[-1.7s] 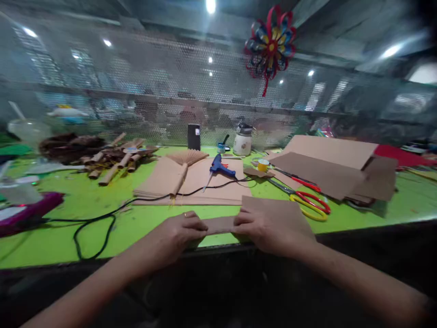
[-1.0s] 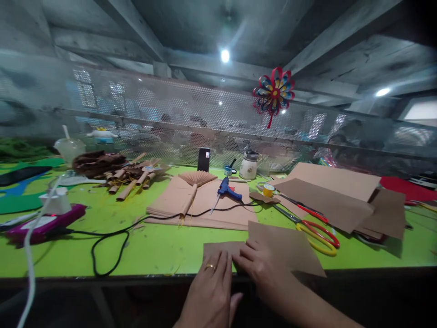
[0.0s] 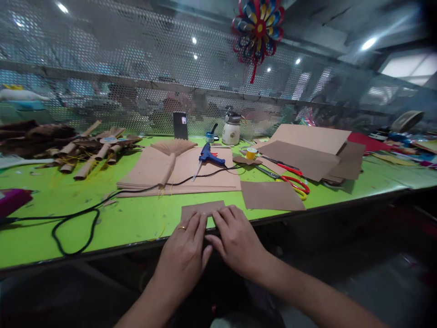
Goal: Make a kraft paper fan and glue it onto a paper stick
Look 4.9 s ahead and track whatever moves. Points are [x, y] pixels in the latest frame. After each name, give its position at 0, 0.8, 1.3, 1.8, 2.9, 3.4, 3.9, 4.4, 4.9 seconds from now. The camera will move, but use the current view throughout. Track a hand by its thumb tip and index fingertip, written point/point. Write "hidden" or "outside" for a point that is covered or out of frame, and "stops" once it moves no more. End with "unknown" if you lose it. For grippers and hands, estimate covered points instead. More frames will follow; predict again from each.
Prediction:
small kraft paper strip: [203, 210] [203, 211] [207, 210] [209, 208] [210, 217] [207, 218] stops
left hand: [205, 241]/[208, 216] [191, 237]/[186, 220] [198, 216]/[200, 221] [201, 215]/[205, 218] [208, 209]/[205, 215] unknown
right hand: [209, 236]/[211, 216] [218, 236]/[211, 215] [223, 216]/[220, 221] [226, 213]/[217, 213] [216, 208]/[208, 211] [214, 215]/[217, 214] [214, 216]/[218, 214] [222, 211]/[221, 213] [225, 214]/[223, 216]

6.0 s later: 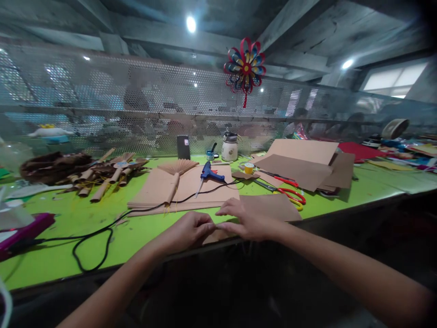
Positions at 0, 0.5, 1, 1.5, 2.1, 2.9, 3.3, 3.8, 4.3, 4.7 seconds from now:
small kraft paper strip: [216, 235] [215, 242] [213, 243] [212, 239] [210, 228] stops
left hand: [217, 225]/[208, 237] [211, 239]/[207, 247] [207, 241]/[202, 246] [202, 238]/[197, 243] [193, 231]/[208, 229] [207, 228]/[204, 234] [201, 230]/[201, 234] [198, 231]/[195, 236] [197, 229]/[194, 235] [197, 227]/[197, 230]
right hand: [221, 227]/[217, 222] [223, 237]/[223, 241] [223, 236]/[220, 239] [223, 232]/[219, 236] [224, 224]/[220, 229] [219, 228]/[219, 229] [224, 226]/[222, 228] stops

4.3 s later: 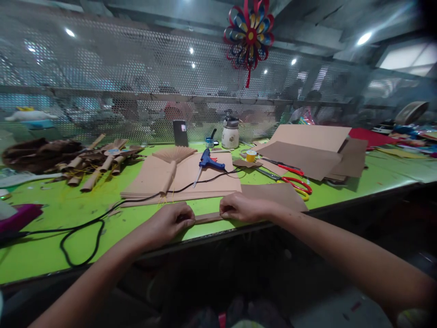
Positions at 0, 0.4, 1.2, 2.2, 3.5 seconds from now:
left hand: [194, 221]/[191, 227] [194, 218]/[195, 221] [191, 221]/[207, 220] [189, 224]/[202, 223] [170, 235]/[190, 232]
right hand: [226, 216]/[223, 219] [226, 215]/[223, 218] [225, 215]/[215, 217] [234, 215]/[215, 220] [246, 220]/[232, 222]

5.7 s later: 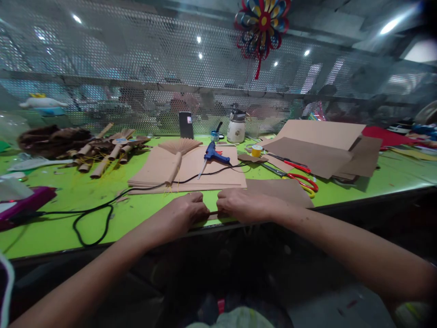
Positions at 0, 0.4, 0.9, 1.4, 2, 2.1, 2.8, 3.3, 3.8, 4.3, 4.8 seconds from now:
left hand: [206, 216]/[209, 222] [195, 215]/[213, 205] [188, 217]/[212, 204] [193, 202]/[199, 199] [221, 208]/[208, 224] [219, 210]/[209, 222] [213, 213]/[208, 219] [211, 212]/[210, 217] [202, 213]/[199, 222] [199, 219]/[204, 222] [195, 218]/[200, 223]
right hand: [224, 212]/[225, 214] [233, 213]/[226, 215] [240, 213]/[226, 217] [231, 215]/[226, 218] [233, 213]/[224, 212] [231, 213]/[223, 209] [225, 214]/[223, 215] [219, 211]/[217, 216] [224, 213]/[220, 217] [228, 217]/[218, 219] [229, 215]/[223, 219]

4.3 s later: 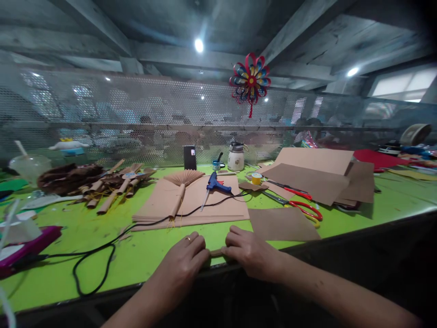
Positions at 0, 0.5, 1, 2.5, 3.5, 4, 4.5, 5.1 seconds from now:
left hand: [204, 257]/[209, 261] [200, 256]/[205, 262] [204, 253]/[204, 264] [205, 255]/[208, 264] [209, 253]/[210, 263] [212, 254]/[212, 265] [211, 250]/[210, 259] [214, 253]/[220, 255]
right hand: [234, 253]/[224, 256] [235, 251]/[229, 257] [230, 250]/[228, 258] [234, 251]/[230, 254] [223, 255]/[223, 257] [221, 254]/[222, 254] [228, 249]/[228, 251] [232, 249]/[229, 251]

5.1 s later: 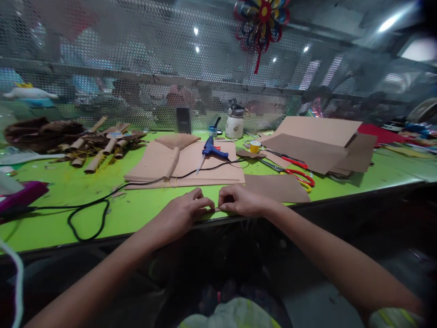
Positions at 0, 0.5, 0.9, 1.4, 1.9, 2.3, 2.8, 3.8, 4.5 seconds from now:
small kraft paper strip: [216, 210] [214, 209] [214, 210] [216, 209] [216, 205] [214, 201] [218, 205] [222, 207] [219, 209]
left hand: [206, 210]/[213, 212] [200, 211]/[210, 214] [193, 214]/[216, 211] [198, 212]/[204, 215] [211, 206]/[205, 211] [207, 205]/[207, 210] [217, 207]/[208, 218] [221, 213]/[218, 223] [205, 217]/[205, 229]
right hand: [225, 208]/[221, 209] [222, 208]/[214, 208] [229, 211]/[219, 212] [231, 211]/[228, 214] [227, 203]/[223, 207] [220, 205]/[216, 205] [221, 206]/[222, 209] [226, 205]/[231, 213] [234, 204]/[237, 215]

